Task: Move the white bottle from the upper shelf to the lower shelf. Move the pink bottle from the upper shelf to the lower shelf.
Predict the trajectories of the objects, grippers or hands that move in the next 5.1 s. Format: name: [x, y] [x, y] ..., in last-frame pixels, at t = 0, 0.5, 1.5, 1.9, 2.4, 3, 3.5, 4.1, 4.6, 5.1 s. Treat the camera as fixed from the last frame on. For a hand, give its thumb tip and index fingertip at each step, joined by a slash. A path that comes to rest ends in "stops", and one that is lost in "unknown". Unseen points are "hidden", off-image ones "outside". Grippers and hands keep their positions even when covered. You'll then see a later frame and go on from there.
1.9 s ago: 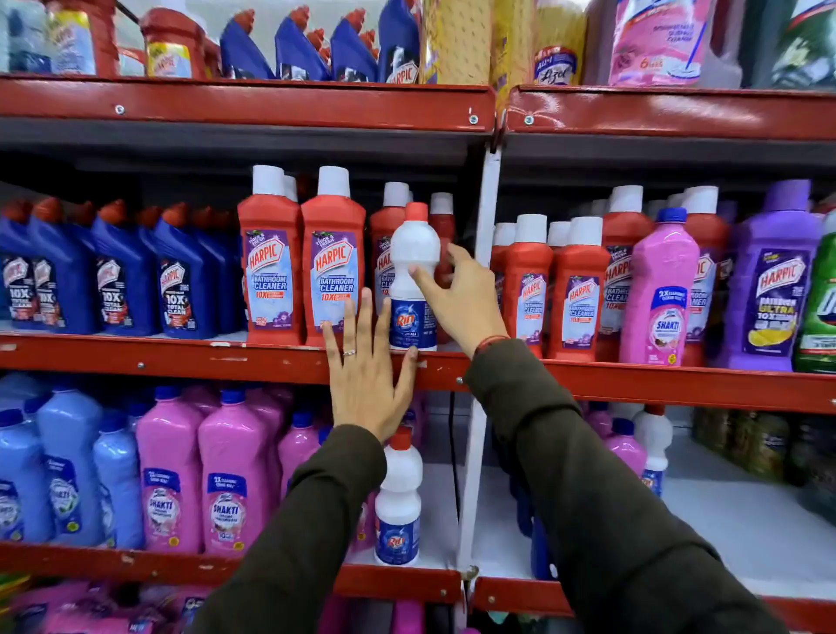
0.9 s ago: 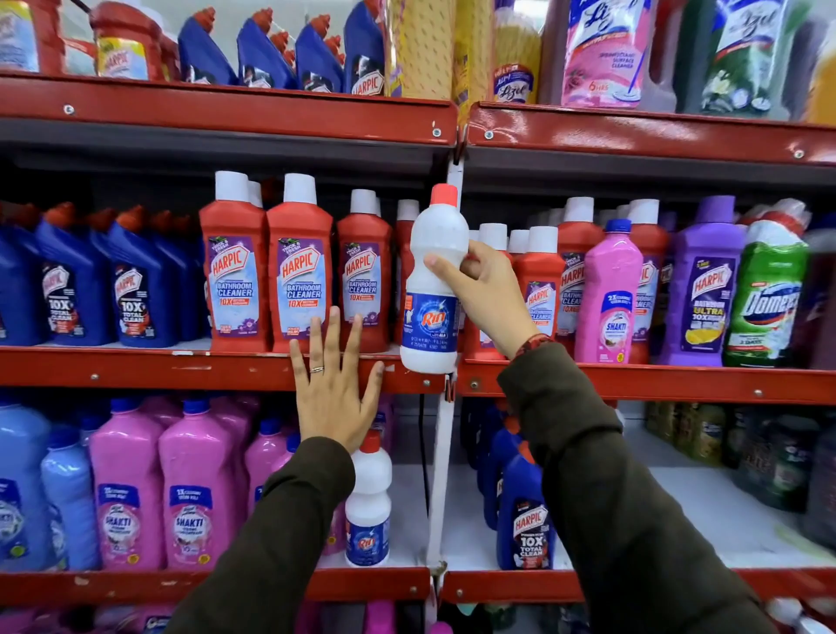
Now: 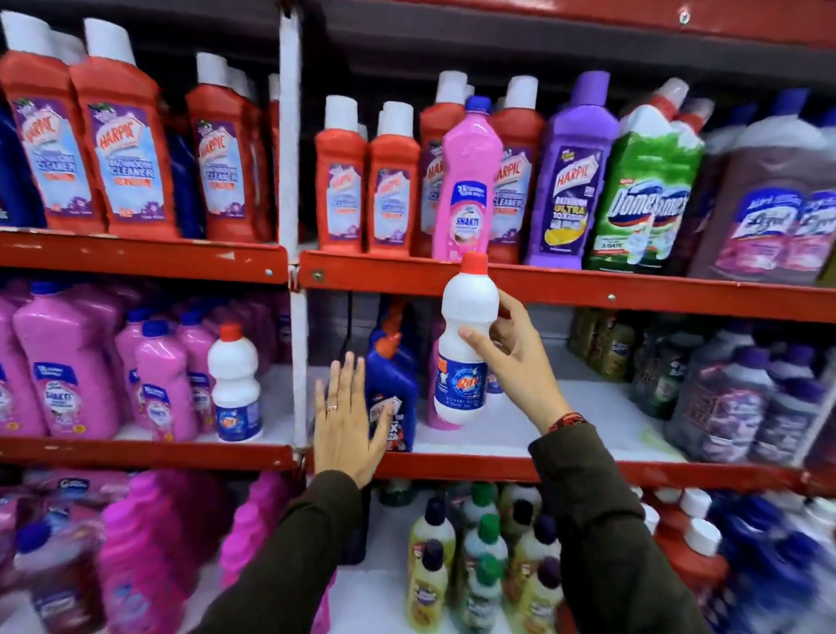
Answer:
white bottle with red cap: [465, 340] [515, 376] [510, 373] [504, 369] stops
white bottle with red cap: [235, 383] [235, 383] [235, 383] [235, 383] [235, 383] [235, 383] [230, 380] [259, 387] [383, 406] [513, 378]
left hand: [385, 406]/[359, 361] [397, 437]/[349, 414] [394, 438]/[348, 412] [381, 431]/[350, 406] [303, 447]/[278, 394] [209, 480]/[201, 427] [223, 483]/[203, 428] [226, 473]/[202, 431] [348, 483]/[329, 436] [387, 476]/[345, 432]
right hand: [467, 334]/[484, 294] [515, 378]/[529, 348] [509, 378]/[525, 348] [503, 391]/[530, 356] [375, 393]/[410, 354] [225, 379]/[268, 358] [215, 390]/[248, 367] [255, 396]/[283, 365] [384, 412]/[403, 377] [510, 384]/[527, 354]

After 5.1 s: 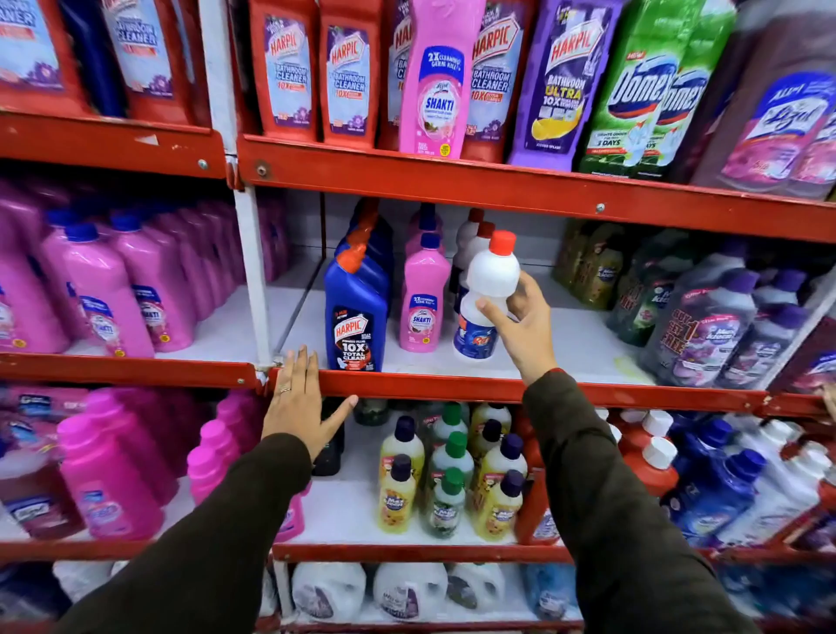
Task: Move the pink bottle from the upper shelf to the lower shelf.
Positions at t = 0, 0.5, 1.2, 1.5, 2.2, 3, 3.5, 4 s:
white bottle with red cap: [486, 297] [502, 317] stops
pink Shakti bottle with blue cap: [440, 68] [440, 68] [440, 68] [440, 68] [438, 56] [441, 79] [424, 249] [430, 307]
left hand: [352, 395]/[311, 352] [357, 400]/[311, 352] [357, 345]/[335, 294] [388, 233]/[363, 168] [391, 177]/[352, 113] [381, 186]/[352, 119] [345, 285]/[311, 229] [351, 388]/[318, 348]
right hand: [483, 305]/[505, 273] [498, 321]/[516, 291] [497, 287]/[524, 244] [483, 190]/[517, 140] [444, 76]/[444, 78] [458, 91]/[455, 92] [432, 265]/[439, 246] [436, 324]/[445, 307]

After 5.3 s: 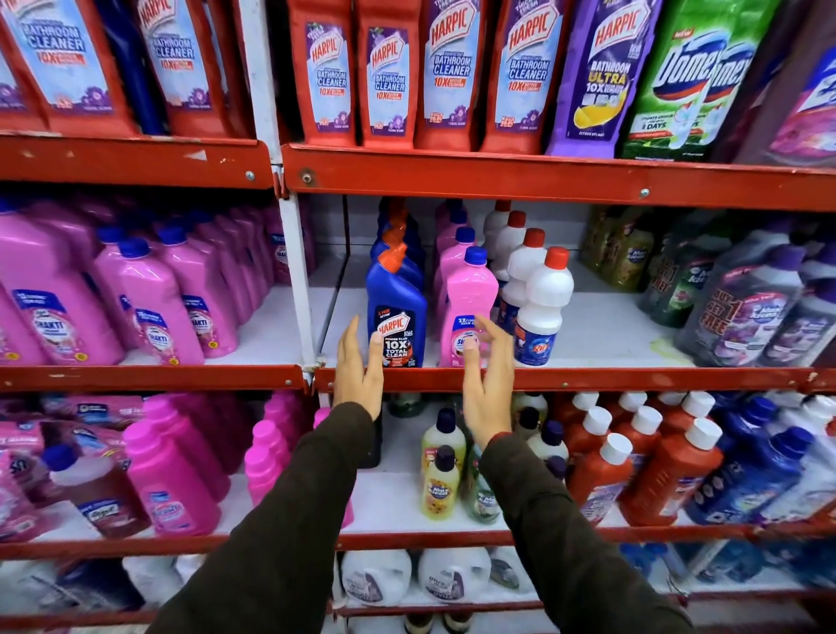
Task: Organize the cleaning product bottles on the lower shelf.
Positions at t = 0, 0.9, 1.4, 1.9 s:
left hand: [378, 335]/[360, 318] [370, 311]/[373, 298] [411, 339]/[419, 327] [444, 312]/[464, 313]
right hand: [468, 340]/[474, 316] [403, 324]/[416, 306] [492, 339]/[493, 332] [494, 326]/[479, 319]

